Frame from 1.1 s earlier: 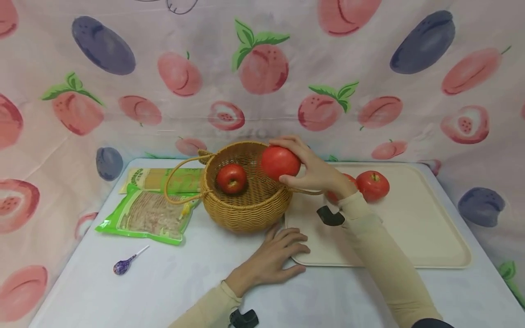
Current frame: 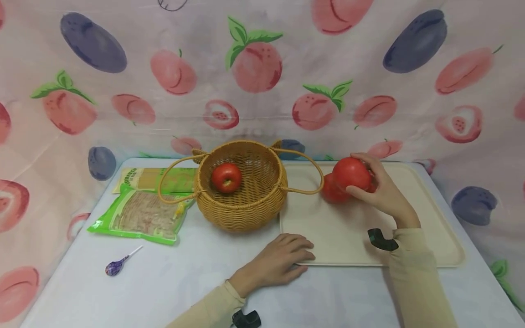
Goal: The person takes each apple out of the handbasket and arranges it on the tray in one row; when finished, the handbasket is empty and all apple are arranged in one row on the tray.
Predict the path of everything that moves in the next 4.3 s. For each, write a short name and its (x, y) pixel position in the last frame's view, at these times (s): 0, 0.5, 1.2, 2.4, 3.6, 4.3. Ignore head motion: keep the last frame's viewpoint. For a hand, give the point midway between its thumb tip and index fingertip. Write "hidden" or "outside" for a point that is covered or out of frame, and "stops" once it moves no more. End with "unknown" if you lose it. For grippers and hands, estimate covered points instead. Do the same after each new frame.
red apple: (351, 175) (366, 176) (377, 176) (397, 176) (391, 184) (385, 184)
right hand: (351, 171) (364, 172) (374, 171) (391, 172) (383, 183) (379, 183)

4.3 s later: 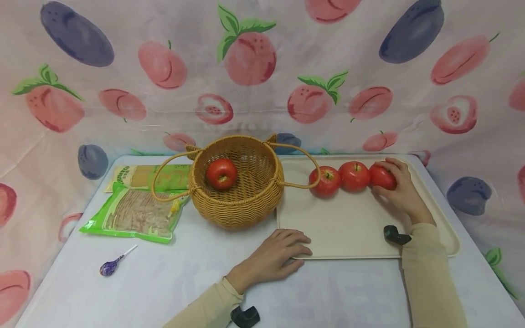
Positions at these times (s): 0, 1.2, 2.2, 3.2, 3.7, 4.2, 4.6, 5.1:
right hand: (376, 176) (386, 164) (345, 159) (304, 156) (279, 157) (257, 149) (240, 152) (232, 165)

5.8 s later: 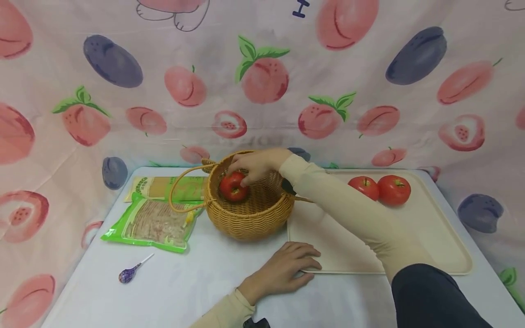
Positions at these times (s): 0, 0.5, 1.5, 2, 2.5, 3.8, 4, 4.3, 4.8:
red apple: (234, 187) (232, 187) (236, 193) (242, 196) (236, 198) (239, 181) (242, 178) (250, 174) (265, 166)
right hand: (236, 181) (231, 186) (231, 198) (236, 194) (232, 203) (231, 186) (234, 182) (241, 177) (256, 167)

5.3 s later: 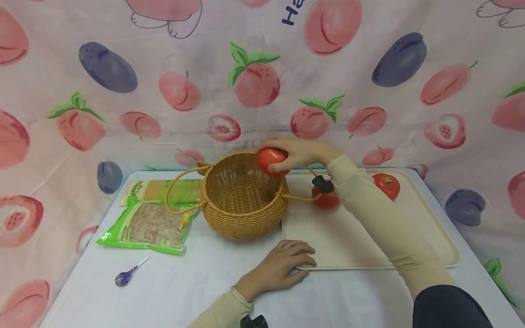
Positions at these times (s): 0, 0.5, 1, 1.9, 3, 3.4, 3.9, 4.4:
red apple: (273, 161) (291, 159) (308, 158) (339, 161) (372, 168) (385, 172) (396, 171) (403, 174)
right hand: (264, 161) (283, 159) (300, 158) (329, 161) (362, 167) (373, 170) (388, 168) (394, 170)

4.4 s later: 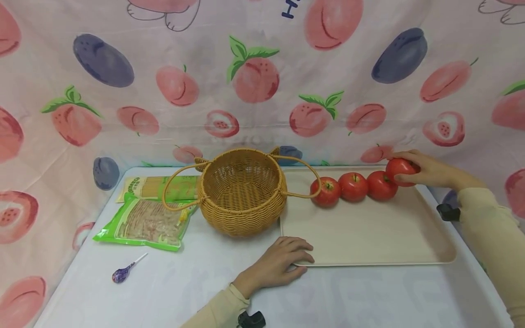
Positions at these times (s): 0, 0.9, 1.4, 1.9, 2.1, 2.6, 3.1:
red apple: (402, 171) (411, 175) (410, 184) (409, 187) (408, 186) (402, 183) hidden
right hand: (393, 168) (400, 174) (400, 183) (399, 185) (397, 185) (393, 182) unknown

